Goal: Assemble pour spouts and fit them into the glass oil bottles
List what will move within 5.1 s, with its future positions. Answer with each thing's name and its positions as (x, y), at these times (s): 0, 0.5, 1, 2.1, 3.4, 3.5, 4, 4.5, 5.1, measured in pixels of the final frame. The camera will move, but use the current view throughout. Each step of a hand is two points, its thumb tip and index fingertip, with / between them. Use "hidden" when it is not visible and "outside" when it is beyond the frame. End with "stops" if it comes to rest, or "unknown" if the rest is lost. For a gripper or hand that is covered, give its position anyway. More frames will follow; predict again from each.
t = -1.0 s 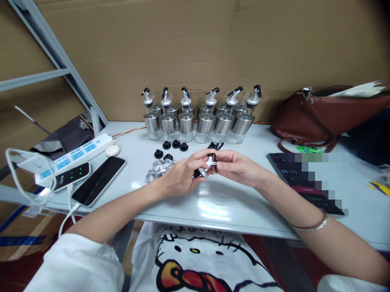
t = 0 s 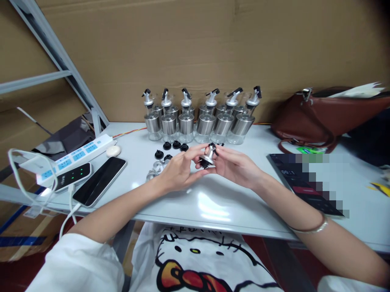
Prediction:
silver pour spout with black lever and stopper: (208, 157) (211, 155) (217, 169) (216, 172) (211, 159) (211, 161) (248, 107) (246, 58) (268, 45)
glass oil bottle with steel sleeve: hidden hidden hidden hidden hidden hidden hidden (243, 109) (249, 92)
left hand: (206, 173)/(207, 154) (207, 172)/(207, 150) (206, 167)/(207, 160) (207, 170)/(212, 163) (198, 159)/(198, 158) (197, 158)/(198, 157) (212, 181)/(217, 166) (219, 209)/(223, 198) (220, 210)/(227, 191)
right hand: (212, 151)/(205, 153) (213, 150)/(208, 158) (213, 151)/(215, 176) (218, 158)/(212, 188) (204, 163)/(204, 165) (202, 167)/(203, 166) (235, 112)/(237, 113) (239, 74)/(246, 64) (255, 69)/(262, 60)

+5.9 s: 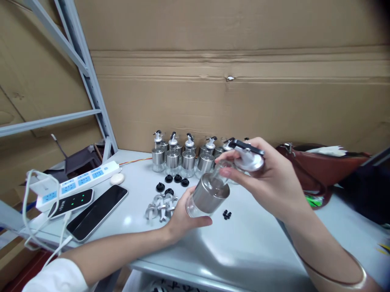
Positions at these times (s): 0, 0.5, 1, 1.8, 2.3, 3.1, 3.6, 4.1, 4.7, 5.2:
silver pour spout with black lever and stopper: (249, 157) (211, 160) (209, 157) (210, 158) (208, 159) (203, 163) (198, 161) (198, 162) (200, 166) (211, 154)
glass oil bottle with steel sleeve: (209, 193) (204, 212) (202, 209) (202, 210) (201, 208) (200, 209) (198, 206) (198, 205) (199, 208) (211, 200)
left hand: (218, 226)/(206, 191) (219, 242)/(216, 225) (208, 230)/(213, 224) (209, 230)/(213, 223) (209, 228)/(212, 222) (209, 228)/(211, 222) (205, 224)/(209, 218) (205, 221)/(207, 215) (206, 226)/(208, 221) (213, 217)/(211, 207)
right hand: (218, 167)/(233, 159) (197, 178)/(206, 167) (214, 149)/(205, 159) (213, 151)/(204, 163) (212, 151)/(206, 160) (206, 155)/(199, 169) (203, 157)/(192, 165) (203, 160)/(192, 160) (202, 165)/(196, 169) (213, 151)/(209, 158)

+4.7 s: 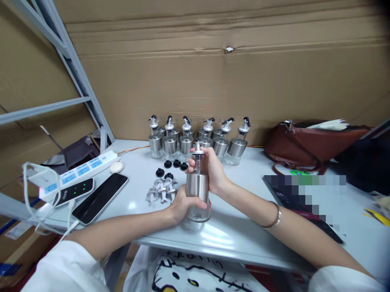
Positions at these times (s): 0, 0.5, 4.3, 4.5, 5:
silver pour spout with black lever and stopper: (198, 149) (209, 136) (240, 120) stops
glass oil bottle with steel sleeve: (197, 189) (208, 180) (234, 139) stops
silver spout body: hidden hidden (208, 198) (206, 195) (205, 189)
left hand: (205, 205)/(207, 200) (211, 196)/(209, 188) (206, 203)/(206, 202) (205, 198)/(202, 199) (207, 196)/(204, 191)
right hand: (199, 148)/(193, 152) (210, 130)/(206, 139) (203, 173)/(201, 178) (203, 176)/(204, 184) (205, 176)/(208, 187)

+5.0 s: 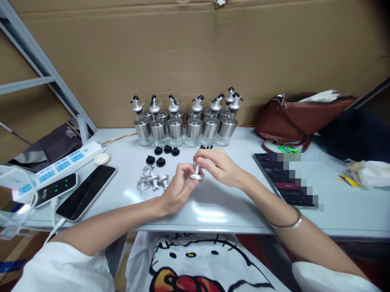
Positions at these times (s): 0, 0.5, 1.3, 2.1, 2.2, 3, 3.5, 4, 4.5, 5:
silver spout body: (196, 173) (204, 180) (199, 176) (199, 173) (198, 174) (197, 172) (199, 175) (205, 177) (200, 159) (195, 165)
small black spout tip: hidden (215, 171) (215, 171) (205, 162) (204, 164) (203, 165) (204, 169) hidden hidden hidden
left hand: (198, 180)/(195, 175) (208, 195)/(210, 186) (206, 188)/(205, 180) (203, 187)/(206, 181) (202, 186)/(206, 181) (200, 184)/(204, 179) (202, 188)/(205, 183) (205, 191)/(208, 186) (172, 156)/(173, 153) (159, 156)/(165, 155)
right hand: (195, 160)/(199, 171) (219, 166)/(219, 171) (219, 168)/(212, 170) (205, 162)/(203, 163) (205, 163)/(204, 164) (203, 166)/(202, 165) (205, 170)/(199, 168) (207, 173)/(198, 174) (203, 155)/(204, 154) (194, 161)/(198, 162)

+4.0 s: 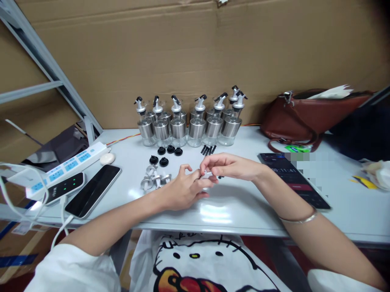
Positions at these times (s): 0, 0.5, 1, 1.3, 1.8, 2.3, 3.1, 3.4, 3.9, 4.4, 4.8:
silver spout body: (208, 176) (203, 158) (198, 164) (208, 149) (206, 152) (213, 141) (197, 158) (198, 155) (198, 154) (198, 158) (194, 154)
black ribbed stopper: (164, 162) hidden hidden hidden (169, 158) (187, 155) (187, 156) (191, 155) (191, 152) (192, 157) (189, 153)
left hand: (208, 191)/(211, 185) (175, 156)/(176, 153) (163, 156)/(168, 155) (164, 154)/(169, 153) (163, 154)/(173, 151) (177, 154)/(185, 156) (177, 155)/(178, 157) (186, 160)/(181, 153) (187, 156)/(187, 147) (190, 159)/(189, 156) (190, 156)/(187, 153)
right hand: (210, 172)/(201, 174) (206, 154)/(208, 153) (197, 160)/(201, 161) (206, 142)/(215, 145) (202, 144)/(211, 148) (211, 135)/(225, 145) (200, 156)/(200, 155) (200, 155)/(200, 153) (198, 158)/(202, 153) (198, 160)/(205, 158) (194, 156)/(197, 155)

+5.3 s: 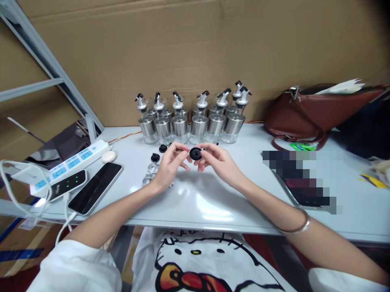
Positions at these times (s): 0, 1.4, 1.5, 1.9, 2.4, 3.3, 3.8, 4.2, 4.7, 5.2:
silver spout body: (197, 152) (195, 158) (195, 158) (195, 158) (195, 150) (193, 151) (189, 152) (188, 154) (187, 159) (189, 157)
black ribbed stopper: (195, 154) (195, 162) (195, 162) (194, 162) (195, 155) (190, 159) (186, 159) (185, 160) (183, 167) (185, 165)
left hand: (191, 153)/(188, 152) (193, 168)/(185, 158) (192, 168)/(183, 160) (192, 167)/(182, 159) (195, 162)/(197, 150) (191, 165)/(198, 154) (188, 165)/(194, 157) (192, 163)/(192, 157) (190, 168)/(188, 142) (194, 162)/(189, 143)
right hand: (196, 152)/(194, 150) (199, 168)/(195, 160) (199, 169)/(195, 161) (199, 168)/(195, 160) (197, 163)/(202, 152) (196, 159)/(197, 158) (220, 143)/(214, 145) (223, 153)/(216, 152) (225, 153)/(221, 157) (226, 159)/(225, 160)

